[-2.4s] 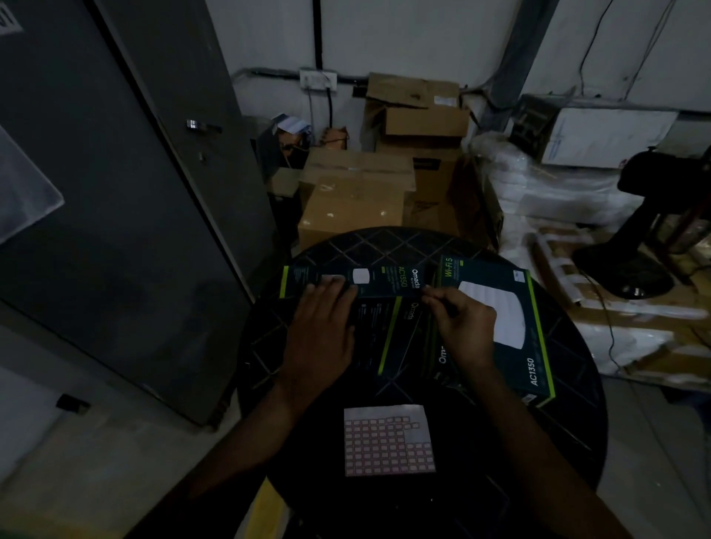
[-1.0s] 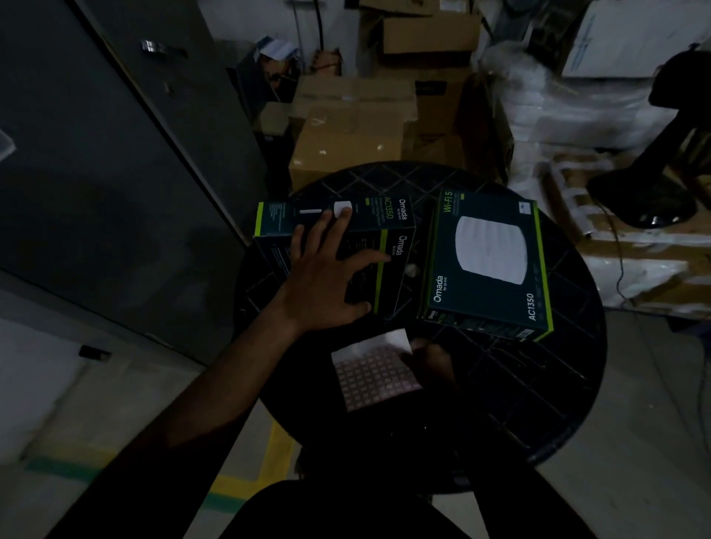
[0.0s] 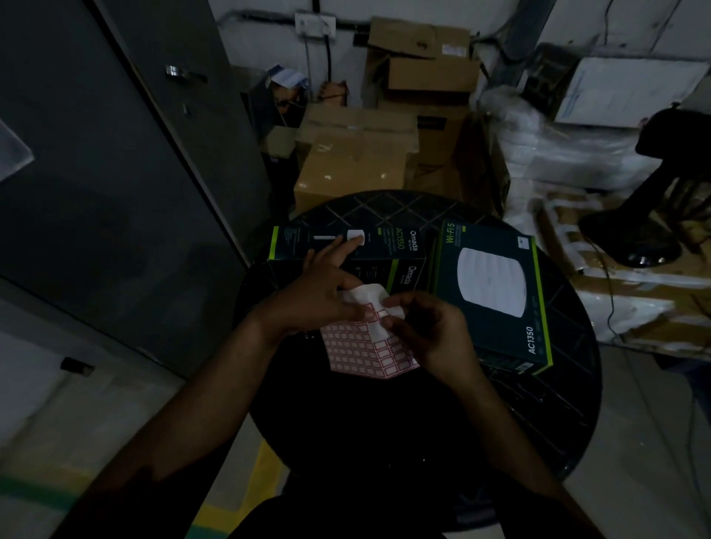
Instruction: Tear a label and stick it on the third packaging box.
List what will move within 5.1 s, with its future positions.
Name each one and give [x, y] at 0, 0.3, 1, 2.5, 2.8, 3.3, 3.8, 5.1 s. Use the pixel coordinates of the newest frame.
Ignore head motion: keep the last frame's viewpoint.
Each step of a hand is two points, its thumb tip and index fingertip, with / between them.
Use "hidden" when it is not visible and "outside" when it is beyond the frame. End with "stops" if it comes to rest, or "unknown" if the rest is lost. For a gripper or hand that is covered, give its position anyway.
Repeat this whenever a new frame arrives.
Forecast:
sheet of red-bordered labels: [367, 337] [361, 336] [352, 333] [374, 322] [369, 329] [355, 333] [351, 341] hidden
left hand: [371, 311]/[370, 303] [375, 310]/[373, 303] [369, 308]/[365, 302] [365, 315]/[368, 302] [371, 306]/[373, 296] [366, 300]/[368, 293] [363, 300]/[367, 299] [362, 310]/[370, 258]
right hand: [386, 320]/[384, 303] [386, 314]/[381, 300] [374, 317]/[383, 298] [417, 293]/[425, 268] [411, 295]/[413, 289] [372, 302]/[379, 281] [371, 306]/[380, 294] unknown

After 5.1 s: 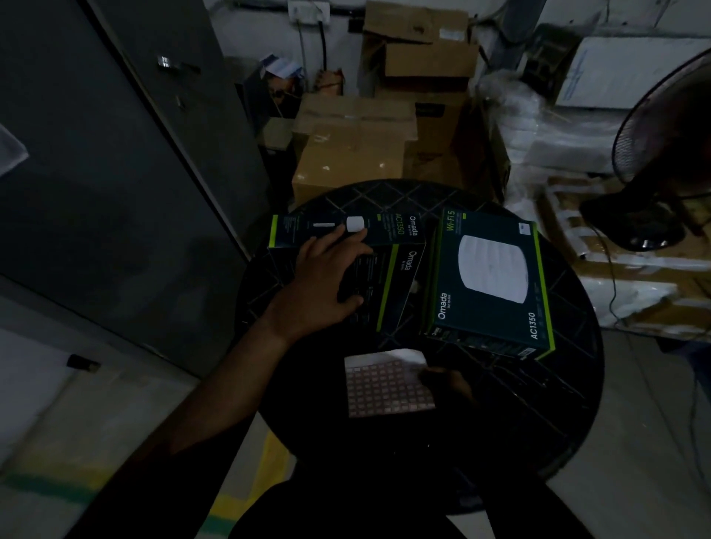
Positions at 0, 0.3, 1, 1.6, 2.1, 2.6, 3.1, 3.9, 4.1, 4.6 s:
left hand: [363, 299]/[371, 247] [340, 265]/[351, 236] [327, 260]/[335, 256] [328, 255]/[335, 251] [327, 259]/[333, 253] [328, 255]/[336, 251] [333, 256]/[338, 254] [301, 250]/[304, 228] [384, 272]/[399, 201] [344, 271]/[355, 181]

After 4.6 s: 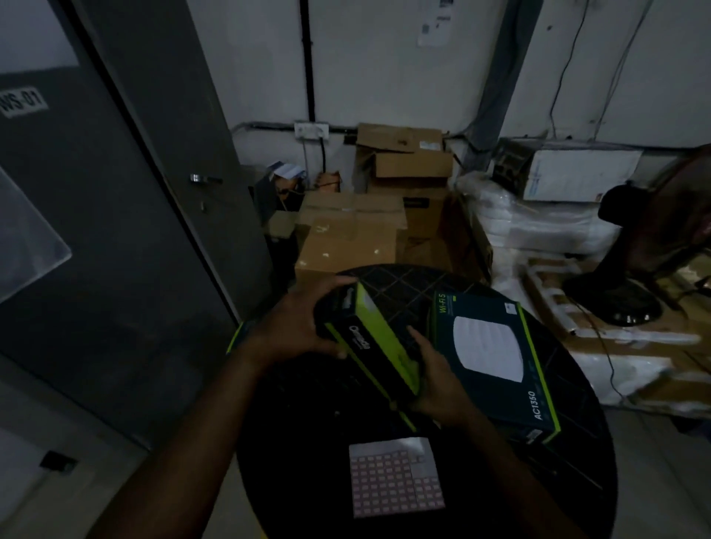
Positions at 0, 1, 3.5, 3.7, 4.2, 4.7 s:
dark green Omada packaging box: [339, 350] [338, 334] [350, 357] [351, 353] stops
sheet of red-bordered labels: [396, 477] [396, 477] [380, 435] [378, 425] [352, 420] [342, 425]
left hand: [348, 357]/[356, 278] [309, 363]/[298, 318] [354, 377]/[357, 368] [361, 378]/[356, 357] [356, 395]/[350, 387] [359, 393]/[353, 387]
right hand: [384, 402]/[406, 330] [372, 334]/[383, 258] [405, 433]/[407, 434] [401, 413]/[398, 412] [395, 393]/[400, 379] [366, 392]/[370, 374]

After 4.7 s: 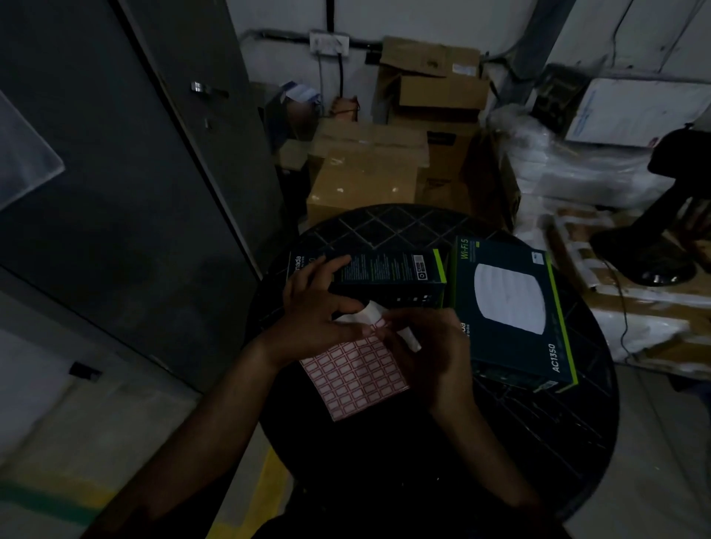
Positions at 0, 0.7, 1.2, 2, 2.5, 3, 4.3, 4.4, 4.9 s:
dark green Omada packaging box: [369, 287] [368, 290] [368, 293] [369, 294] [368, 307] [366, 312] [364, 306] stops
sheet of red-bordered labels: [355, 365] [351, 375] [349, 375] [363, 366] [392, 411] stops
left hand: [377, 335]/[371, 328] [374, 337]/[372, 329] [368, 335]/[367, 328] [369, 344]/[367, 336] [344, 319]/[355, 289] [347, 297]/[355, 282] [358, 299]/[355, 284] stops
right hand: [384, 334]/[388, 316] [381, 332]/[382, 327] [388, 335]/[384, 338] [394, 349]/[416, 297] [418, 411]/[433, 373] [387, 295]/[388, 294] [371, 298]/[371, 289] [370, 291]/[370, 282] [373, 290]/[379, 267]

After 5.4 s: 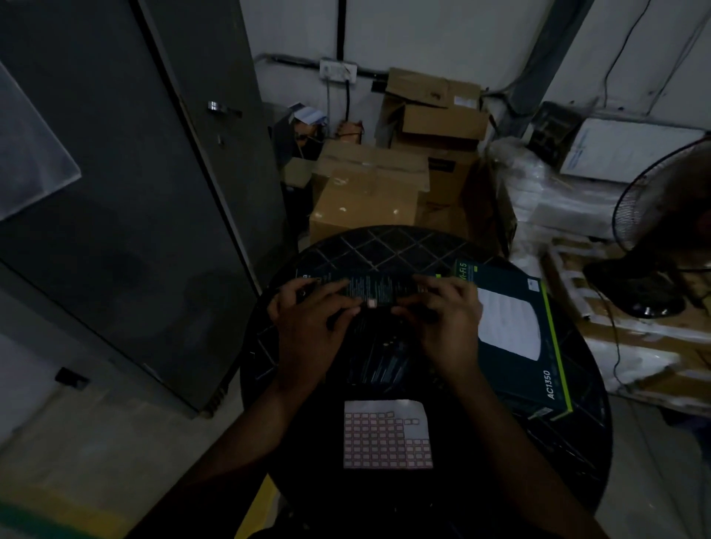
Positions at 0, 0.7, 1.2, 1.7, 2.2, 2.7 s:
dark green Omada packaging box: [369, 326] [374, 326] [371, 324] [359, 342] [351, 319] [444, 300]
left hand: [356, 309]/[357, 301] [312, 309]/[312, 300] [308, 296]/[318, 301] [305, 313]/[305, 311] [310, 337]/[334, 304] [411, 336]/[420, 305]
right hand: [398, 308]/[400, 298] [430, 314]/[440, 310] [439, 282]/[427, 281] [416, 304]/[429, 326] [364, 361]/[376, 319] [456, 354]/[468, 318]

